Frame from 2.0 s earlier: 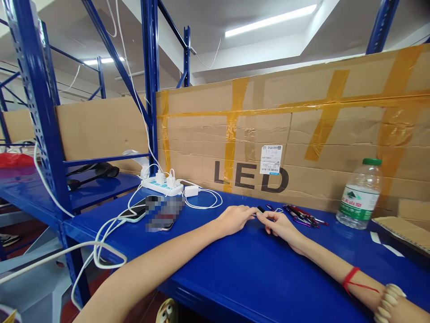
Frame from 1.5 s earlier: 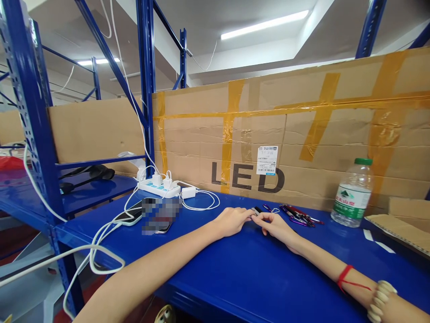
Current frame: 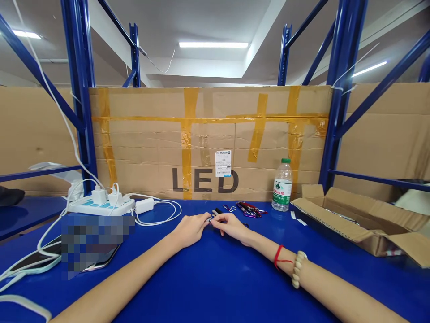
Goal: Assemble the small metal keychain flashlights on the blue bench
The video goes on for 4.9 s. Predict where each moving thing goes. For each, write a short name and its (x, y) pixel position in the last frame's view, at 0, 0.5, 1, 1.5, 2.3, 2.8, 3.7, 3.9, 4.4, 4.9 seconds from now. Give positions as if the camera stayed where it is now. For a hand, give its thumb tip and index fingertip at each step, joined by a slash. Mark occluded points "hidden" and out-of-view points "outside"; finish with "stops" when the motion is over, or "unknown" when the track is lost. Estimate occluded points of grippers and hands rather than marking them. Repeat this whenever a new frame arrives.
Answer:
right hand: (210, 221)/(212, 227) (210, 221)/(211, 227) (210, 219)/(210, 225) (210, 219)/(211, 216) (205, 222)/(207, 224) (205, 216)/(206, 218) (211, 219)/(210, 221) (212, 222)/(212, 223) (207, 223)/(212, 228) (207, 222)/(215, 228)

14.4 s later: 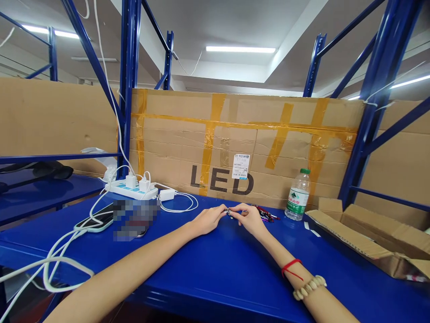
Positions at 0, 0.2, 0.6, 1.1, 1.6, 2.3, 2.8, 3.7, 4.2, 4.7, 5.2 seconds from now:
right hand: (229, 212)/(229, 211) (228, 215)/(230, 215) (228, 213)/(231, 217) (231, 209)/(232, 217) (230, 207)/(231, 214) (230, 215)/(229, 212) (230, 214)/(228, 214) (230, 216)/(231, 218) (231, 214)/(233, 219) (230, 210)/(232, 218) (230, 210)/(230, 211)

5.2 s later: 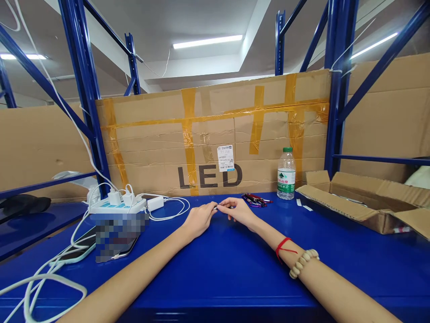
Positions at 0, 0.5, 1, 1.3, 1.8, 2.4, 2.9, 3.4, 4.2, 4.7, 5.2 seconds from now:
small purple metal flashlight body: (216, 207) (216, 208) (217, 209) (215, 208) (216, 209) (212, 205) (206, 205) (209, 207) (214, 212) stops
small metal flashlight end cap: hidden hidden hidden hidden hidden hidden hidden (239, 207) (218, 206) (218, 209) (217, 213)
left hand: (215, 210)/(217, 208) (216, 209)/(218, 211) (216, 212)/(219, 215) (215, 211)/(217, 213) (215, 211)/(216, 211) (214, 206)/(212, 205) (210, 204)/(206, 205) (213, 205)/(209, 205) (217, 214)/(213, 212) (216, 213)/(214, 213) (218, 213)/(216, 215)
right hand: (217, 206)/(219, 207) (217, 209)/(217, 207) (216, 212)/(219, 213) (214, 211)/(219, 214) (214, 211)/(220, 214) (222, 196)/(225, 201) (233, 206)/(234, 209) (240, 207)/(238, 209) (220, 207)/(217, 202) (215, 206)/(207, 205) (213, 206)/(212, 211)

